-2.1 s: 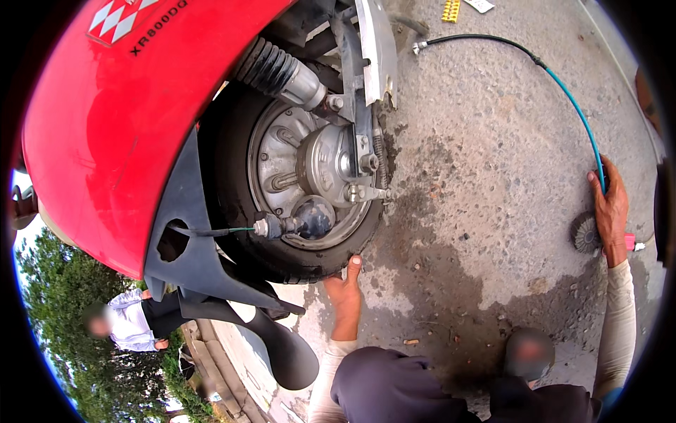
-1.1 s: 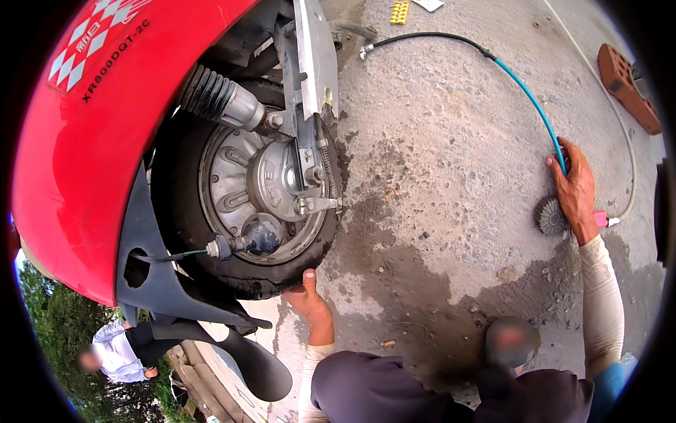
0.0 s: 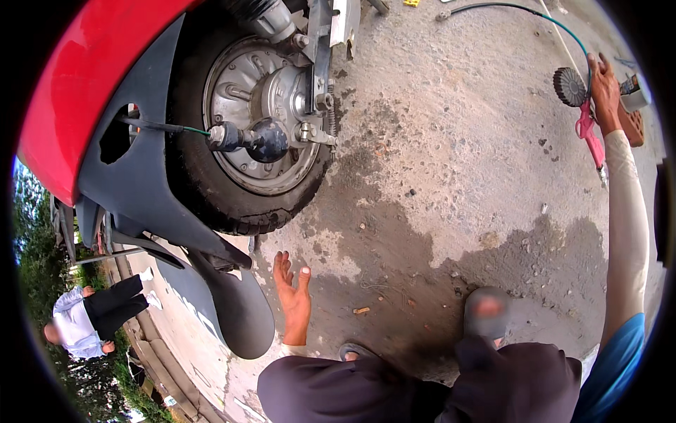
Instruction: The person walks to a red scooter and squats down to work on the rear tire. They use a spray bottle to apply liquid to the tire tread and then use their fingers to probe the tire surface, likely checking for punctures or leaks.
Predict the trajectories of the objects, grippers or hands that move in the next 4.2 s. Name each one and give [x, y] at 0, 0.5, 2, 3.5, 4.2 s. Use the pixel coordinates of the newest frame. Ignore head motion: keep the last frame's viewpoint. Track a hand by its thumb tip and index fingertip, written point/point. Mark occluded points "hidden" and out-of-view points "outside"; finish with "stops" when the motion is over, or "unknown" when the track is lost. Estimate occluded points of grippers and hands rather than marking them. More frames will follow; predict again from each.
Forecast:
pink tire inflator with gauge and hose: [584, 114] [460, 140] stops
scooter rear wheel with black tire: [259, 116] [259, 116] [241, 158] [239, 151] [244, 142]
left hand: [306, 268]/[277, 252] [322, 360]/[298, 353] [272, 214]/[261, 203] [265, 231]/[240, 215] [261, 225]/[236, 214]
right hand: [588, 55]/[597, 55] [475, 236]/[471, 197] [481, 229]/[470, 191] [491, 234]/[475, 194] [483, 231]/[472, 192]

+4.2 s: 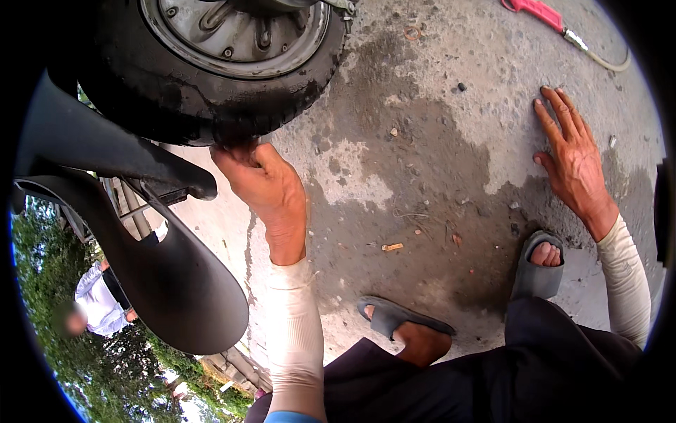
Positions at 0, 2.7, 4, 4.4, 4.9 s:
spray bottle with red and white trigger: hidden [620, 113] [313, 200] [308, 201] [321, 205]
scooter rear wheel with black tire: [227, 37] [233, 52] [237, 22] stops
left hand: [259, 136]/[228, 129] [276, 125]/[223, 122] stops
right hand: [550, 156]/[539, 102] [608, 135]/[607, 56] [299, 197]/[310, 163] [305, 202]/[314, 165] [310, 199]/[320, 164]

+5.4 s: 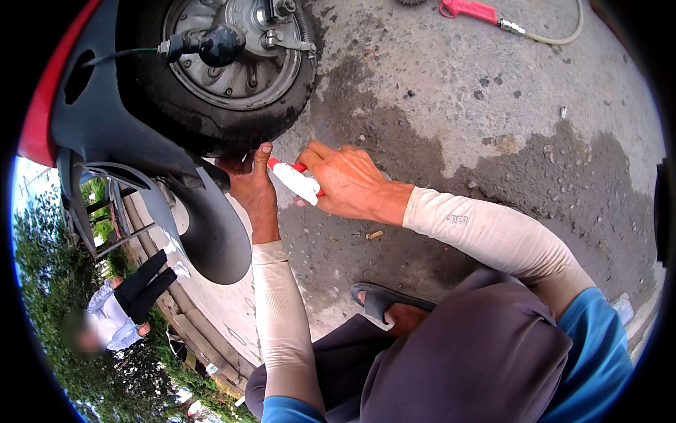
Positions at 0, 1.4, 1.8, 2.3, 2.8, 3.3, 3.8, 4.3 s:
spray bottle with red and white trigger: [304, 185] [323, 180] [325, 185] [338, 195] [337, 204] stops
left hand: [267, 143]/[235, 141] [259, 150]/[225, 140] [265, 151]/[232, 140] [245, 152]/[212, 150] [262, 152]/[224, 147] [273, 150]/[234, 145] [256, 159]/[227, 154] [259, 159]/[224, 156]
right hand: [301, 199]/[307, 167] [316, 198]/[320, 164] [322, 199]/[320, 165] [351, 200]/[325, 165] [344, 209]/[322, 172] stops

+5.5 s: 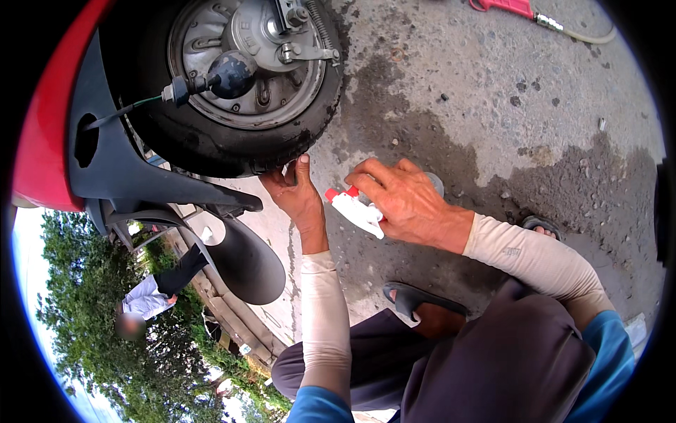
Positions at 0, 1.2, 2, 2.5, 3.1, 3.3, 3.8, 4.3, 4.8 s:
spray bottle with red and white trigger: [368, 214] [368, 213] [382, 201] [405, 204] [401, 206] [398, 205] [397, 207] [589, 61] hidden
scooter rear wheel with black tire: [243, 63] [240, 63] [267, 81] [278, 87] [293, 96] [294, 93] [298, 83] [249, 67] [249, 67]
left hand: [301, 157]/[268, 153] [275, 167]/[252, 161] [300, 151]/[269, 146] [314, 143]/[292, 133] [305, 145]/[264, 140] [310, 142]/[269, 137] [330, 127]/[286, 126] [342, 130]/[308, 124] [391, 144]/[368, 125]
right hand: [377, 218]/[353, 183] [379, 217]/[355, 182] [382, 207]/[361, 176] [392, 214]/[383, 163] [391, 199]/[386, 136] [386, 197]/[386, 131] [388, 200]/[392, 132] unknown

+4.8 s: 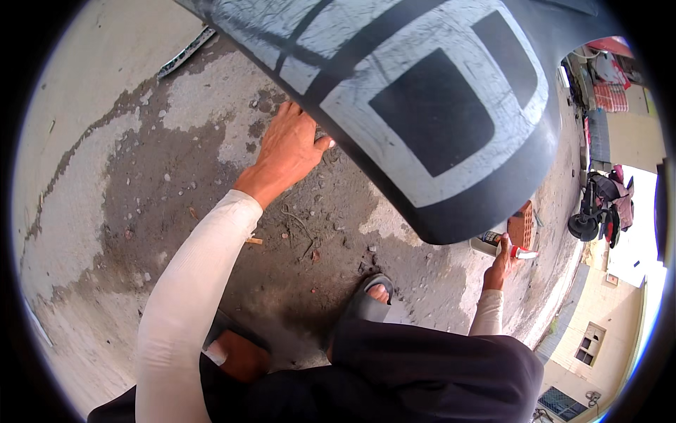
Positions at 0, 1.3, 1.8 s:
left hand: [331, 145]/[324, 112] [389, 195]/[410, 176] [260, 328]/[295, 283]
right hand: [509, 236]/[524, 245] [456, 179]/[480, 166] [418, 194]/[433, 175]

